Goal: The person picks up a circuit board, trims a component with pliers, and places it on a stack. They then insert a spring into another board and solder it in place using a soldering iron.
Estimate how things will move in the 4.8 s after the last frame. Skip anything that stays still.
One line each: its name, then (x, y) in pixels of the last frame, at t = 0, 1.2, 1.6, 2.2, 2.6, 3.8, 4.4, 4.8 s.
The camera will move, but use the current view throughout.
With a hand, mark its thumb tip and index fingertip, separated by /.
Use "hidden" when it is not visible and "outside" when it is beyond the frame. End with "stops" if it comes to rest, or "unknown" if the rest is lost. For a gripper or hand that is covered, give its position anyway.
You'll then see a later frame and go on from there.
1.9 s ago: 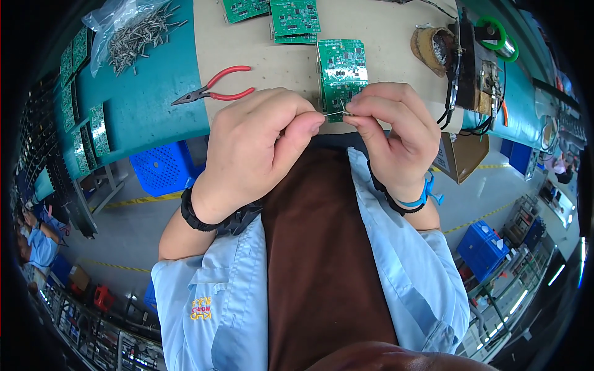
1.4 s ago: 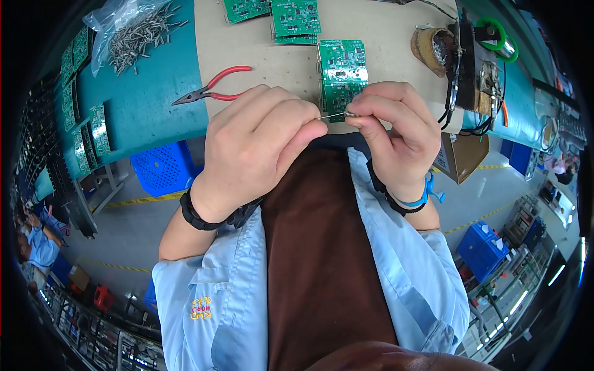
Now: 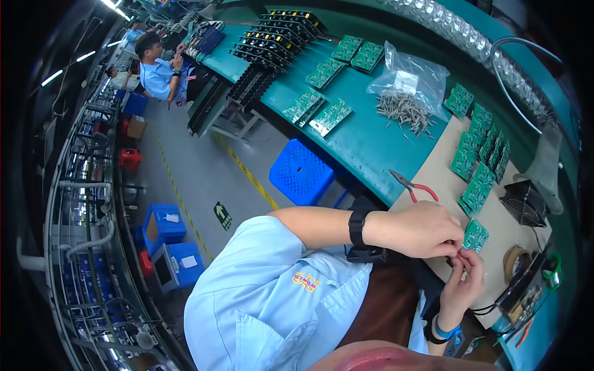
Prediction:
black soldering iron: (522, 281) (522, 281) (518, 286) (514, 305) (502, 298) (498, 288) (498, 289) (495, 283)
small metal component with wire leads: (459, 253) (438, 246) (440, 241) (432, 212) (458, 226) (464, 228) stops
left hand: (450, 256)/(450, 248) (432, 243)/(433, 239) (433, 241)/(433, 238) (433, 209)/(433, 208) (458, 223)/(453, 227) (464, 230)/(456, 233) stops
right hand: (459, 258)/(463, 251) (498, 298)/(500, 279) (505, 313)/(512, 295) (497, 336)/(509, 320) (490, 324)/(504, 311) (488, 317)/(501, 302) (488, 322)/(502, 303) (481, 309)/(500, 302)

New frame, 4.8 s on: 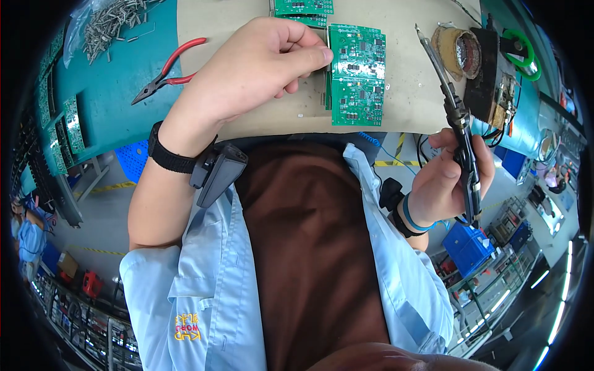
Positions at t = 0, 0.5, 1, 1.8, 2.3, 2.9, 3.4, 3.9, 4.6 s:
black soldering iron: (457, 116) (447, 121) (422, 114) (404, 108) (403, 107) (410, 105) (422, 109) (417, 134) (389, 149)
right hand: (455, 170)/(477, 132) (438, 169)/(473, 138) (411, 159)/(450, 132) (390, 147)/(427, 124) (390, 145)/(425, 122) (391, 151)/(430, 125) (412, 158)/(451, 126) (400, 176)/(441, 155) (382, 184)/(415, 164)

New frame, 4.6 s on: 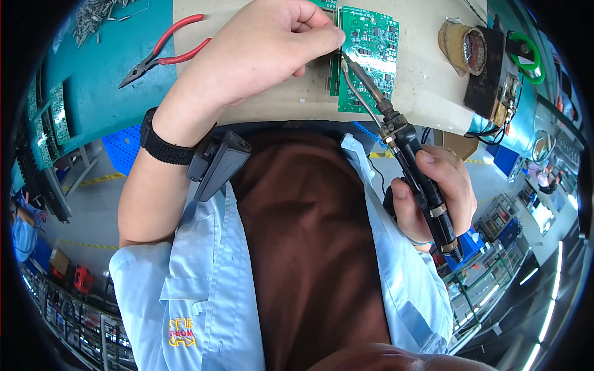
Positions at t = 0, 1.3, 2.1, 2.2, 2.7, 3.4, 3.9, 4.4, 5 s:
black soldering iron: (401, 139) (401, 139) (448, 131) (471, 123) (477, 96) (474, 84) (474, 90) (438, 75) (441, 73)
small metal component with wire leads: hidden hidden hidden hidden hidden (127, 22) (147, 30) (371, 119) (345, 123)
left hand: (342, 34)/(325, 56) (342, 35)/(327, 55) (341, 38)/(328, 57) (337, 34)/(324, 56) (331, 32)/(322, 41) (121, 30)/(120, 23) (139, 38)/(137, 33) (342, 125)/(344, 115) (344, 115)/(330, 110)
right hand: (388, 175)/(425, 156) (387, 174)/(424, 155) (433, 173)/(471, 154) (458, 151)/(484, 135) (471, 113)/(485, 103) (468, 95)/(479, 83) (467, 99)/(480, 85) (388, 121)/(436, 92) (393, 121)/(437, 82)

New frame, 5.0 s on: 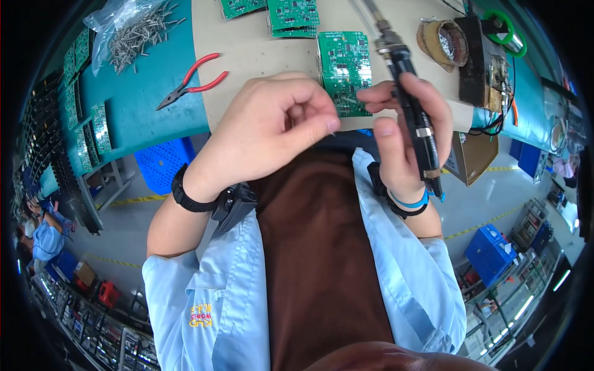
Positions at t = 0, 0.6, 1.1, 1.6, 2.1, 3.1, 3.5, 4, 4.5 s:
black soldering iron: (401, 67) (450, 98) (446, 97) (447, 97) (444, 98) (437, 94) (421, 94) (423, 93) (444, 106)
small metal component with wire leads: (335, 128) (327, 99) stops
left hand: (332, 121)/(322, 120) (324, 101)/(318, 106) (327, 102)/(319, 107) (327, 103)/(317, 109) (329, 102)/(320, 109) (328, 105)/(321, 106) (327, 105)/(321, 109) (326, 104)/(324, 104) (326, 102)/(322, 105)
right hand: (371, 118)/(399, 75) (456, 152)/(465, 106) (452, 152)/(461, 106) (448, 151)/(463, 109) (446, 147)/(461, 107) (431, 142)/(453, 103) (417, 140)/(437, 102) (421, 138)/(441, 100) (471, 175)/(469, 118)

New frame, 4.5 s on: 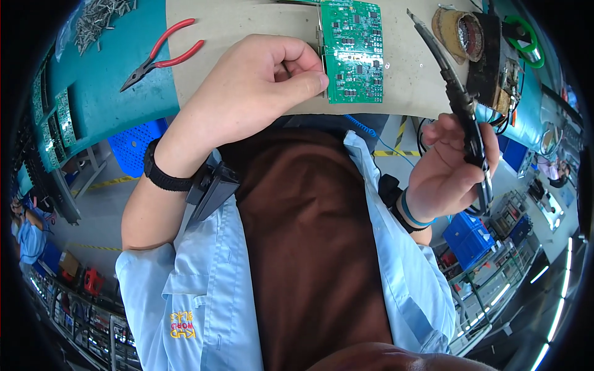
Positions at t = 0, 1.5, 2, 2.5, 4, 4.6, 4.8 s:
black soldering iron: (461, 104) (401, 134) (400, 134) (398, 133) (412, 135) (410, 166) (406, 172)
right hand: (482, 185)/(484, 121) (385, 175)/(427, 157) (385, 174)/(426, 157) (383, 176)/(423, 157) (387, 180)/(432, 161) (389, 210)/(431, 190) (388, 211)/(424, 193)

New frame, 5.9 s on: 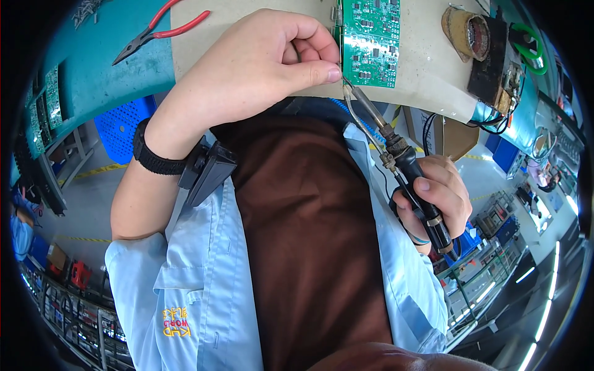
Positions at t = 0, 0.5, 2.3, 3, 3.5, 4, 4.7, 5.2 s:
black soldering iron: (404, 160) (403, 158) (482, 123) (499, 119) (473, 98) (458, 155) (431, 144) (463, 140)
small metal component with wire leads: (341, 69) (340, 68) hidden (313, 70) (305, 69) (430, 44) (431, 41) outside
right hand: (387, 193)/(420, 180) (386, 192)/(422, 180) (477, 149)/(490, 131) (506, 169)/(507, 133) (465, 110)/(481, 102) (433, 170)/(464, 185) (412, 160)/(432, 174) (422, 157)/(464, 169)

